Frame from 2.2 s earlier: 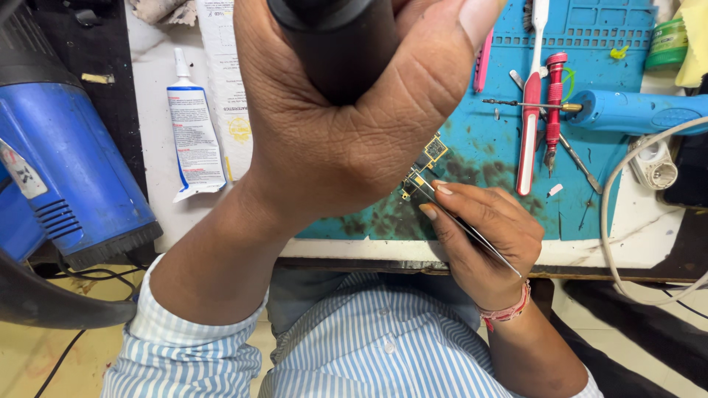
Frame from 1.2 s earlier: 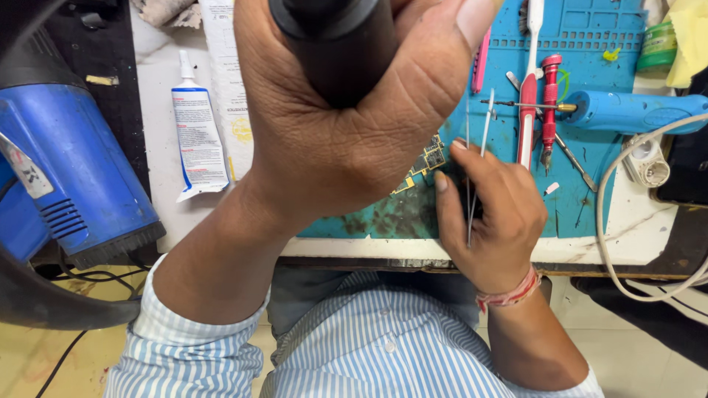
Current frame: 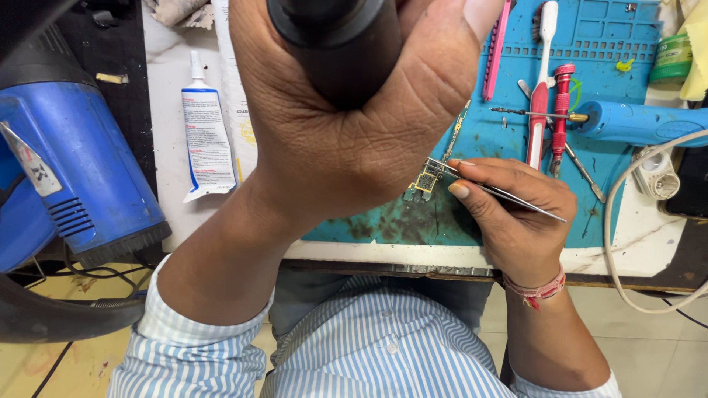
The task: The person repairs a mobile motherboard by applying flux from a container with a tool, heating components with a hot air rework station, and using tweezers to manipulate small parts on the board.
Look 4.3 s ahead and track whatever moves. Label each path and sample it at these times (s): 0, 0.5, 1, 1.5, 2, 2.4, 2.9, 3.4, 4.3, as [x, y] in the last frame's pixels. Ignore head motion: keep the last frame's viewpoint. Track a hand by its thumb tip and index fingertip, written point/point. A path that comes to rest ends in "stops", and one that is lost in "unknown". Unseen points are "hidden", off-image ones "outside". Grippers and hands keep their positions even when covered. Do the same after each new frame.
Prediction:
black and yellow hot air gun handpiece: [337, 50] [333, 51] [330, 51] [330, 52] [332, 51] [335, 53] [334, 53] [334, 53] [323, 47]
metal tweezers: [497, 191] [493, 194] [492, 193] [492, 193] [492, 195] [489, 202] [487, 201] [487, 202] hidden
left hand: [485, 18]/[446, 56] [481, 18]/[429, 51] [474, 24]/[414, 27] [476, 24]/[422, 31] [483, 32]/[446, 15] [495, 19]/[459, 14] [487, 25]/[449, 26] [479, 29]/[433, 31] [467, 32]/[435, 3]

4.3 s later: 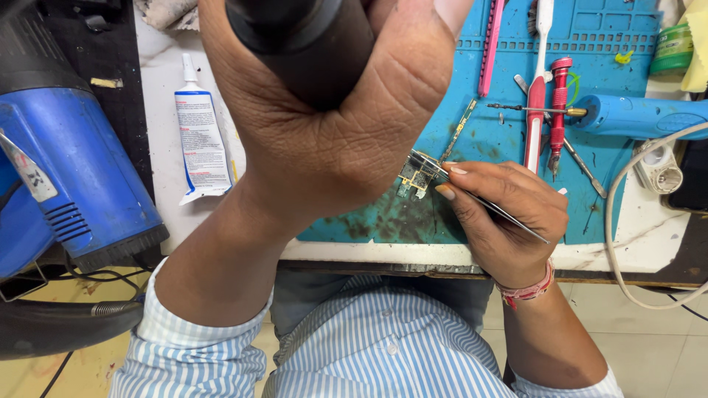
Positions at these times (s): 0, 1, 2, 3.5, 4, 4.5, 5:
black and yellow hot air gun handpiece: [304, 49] [306, 55] [296, 49] [292, 45] [294, 50] [293, 51] [285, 50]
left hand: [452, 29]/[415, 0] [460, 30]/[430, 13] [434, 28]/[365, 6] [428, 37]/[353, 14] [433, 29]/[392, 51] [448, 30]/[425, 39] [440, 24]/[409, 31]

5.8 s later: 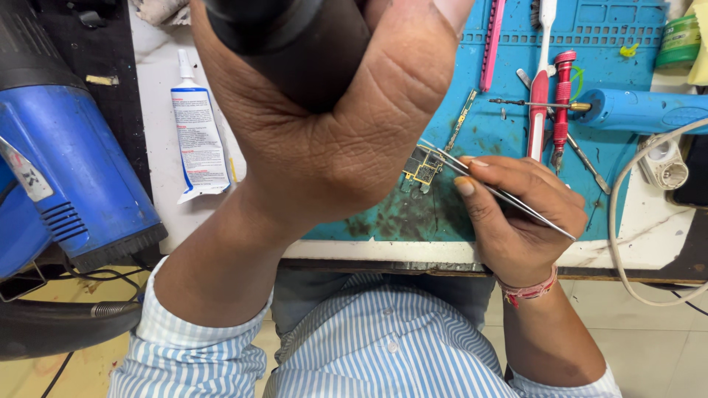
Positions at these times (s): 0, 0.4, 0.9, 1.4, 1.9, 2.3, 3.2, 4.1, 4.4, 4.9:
black and yellow hot air gun handpiece: [293, 50] [297, 48] [302, 45] [303, 47] [306, 49] [305, 48] [308, 102] outside outside outside
metal tweezers: [497, 191] [498, 190] [499, 189] [491, 197] [487, 198] [486, 197] [493, 178] [513, 182] [515, 191] [509, 183]
left hand: [448, 22]/[398, 14] [447, 27]/outside [438, 37]/outside [435, 44]/[352, 23] [443, 46]/[356, 24] [439, 46]/[357, 22] [217, 49]/[300, 61] outside/[16, 204] outside outside
right hand: [464, 176]/[477, 165] [464, 175]/[475, 169] [464, 176]/[474, 170] [451, 180]/[462, 167] [444, 182]/[455, 168] [444, 182]/[455, 168] [462, 165]/[471, 156] [485, 173]/[504, 155] [484, 179]/[504, 159] [474, 176]/[494, 154]

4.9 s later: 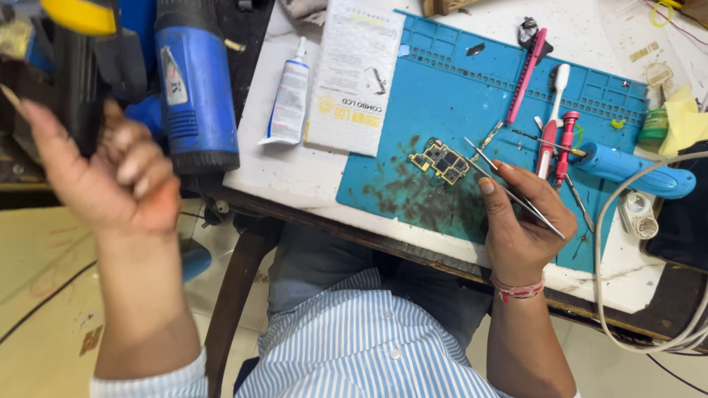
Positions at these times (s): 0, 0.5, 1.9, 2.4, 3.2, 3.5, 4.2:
black and yellow hot air gun handpiece: [80, 72] [126, 151] stops
metal tweezers: [513, 191] [505, 184] [521, 216] [512, 208] [513, 324] [512, 321] [505, 345]
left hand: [27, 134]/[108, 145] [110, 203]/[191, 227] [386, 194]/[384, 181] [291, 109]/[270, 73] [391, 183]/[382, 155] stops
right hand: [487, 182]/[505, 166] [487, 176]/[495, 156] [517, 209]/[518, 183] [501, 206]/[509, 185] [467, 326]/[490, 322] [474, 317]/[504, 313] [468, 326]/[500, 330]

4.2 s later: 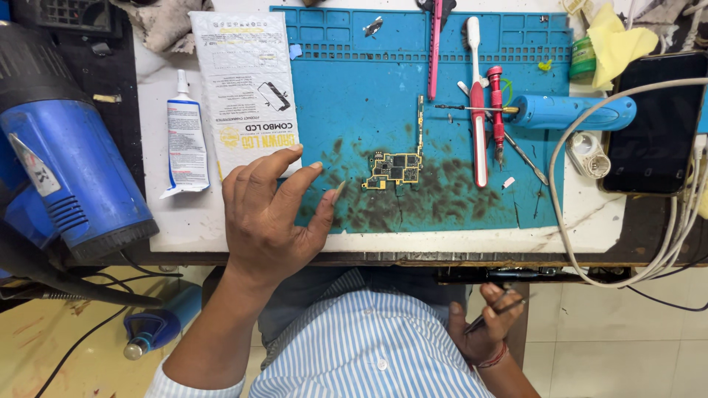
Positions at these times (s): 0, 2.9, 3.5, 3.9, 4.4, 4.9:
metal tweezers: [493, 313] [501, 252] [453, 251] [436, 237] [408, 243] [389, 247]
round blue flux tin: hidden hidden [354, 208] [342, 183] stops
right hand: [457, 300]/[484, 301] [447, 264]/[485, 254] [456, 277]/[465, 241] [421, 233]/[433, 215] [386, 227]/[392, 217] [378, 232]/[372, 221]

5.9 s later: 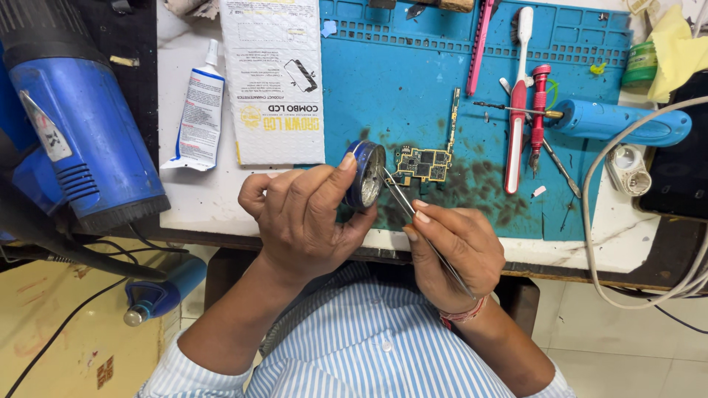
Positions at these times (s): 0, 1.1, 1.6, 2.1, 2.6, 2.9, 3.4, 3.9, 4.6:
metal tweezers: [429, 234] [471, 228] [447, 220] [446, 218] [444, 219] [446, 220] [472, 176] [475, 220] [444, 248]
round blue flux tin: [365, 175] [347, 99] [325, 100] stops
left hand: [379, 197]/[347, 161] [363, 135]/[309, 65] [374, 222]/[363, 202] [381, 221]/[373, 201] [380, 221]/[372, 201] [379, 219]/[372, 200] [371, 216]/[365, 196] [362, 216]/[362, 196] [354, 216]/[355, 197]
right hand: [405, 226]/[419, 214] [456, 224]/[473, 206] [440, 217]/[448, 204] [435, 214]/[442, 204] [433, 215]/[441, 205] [437, 217]/[444, 205] [430, 190]/[457, 163] [463, 227]/[489, 192] [441, 246]/[447, 240]

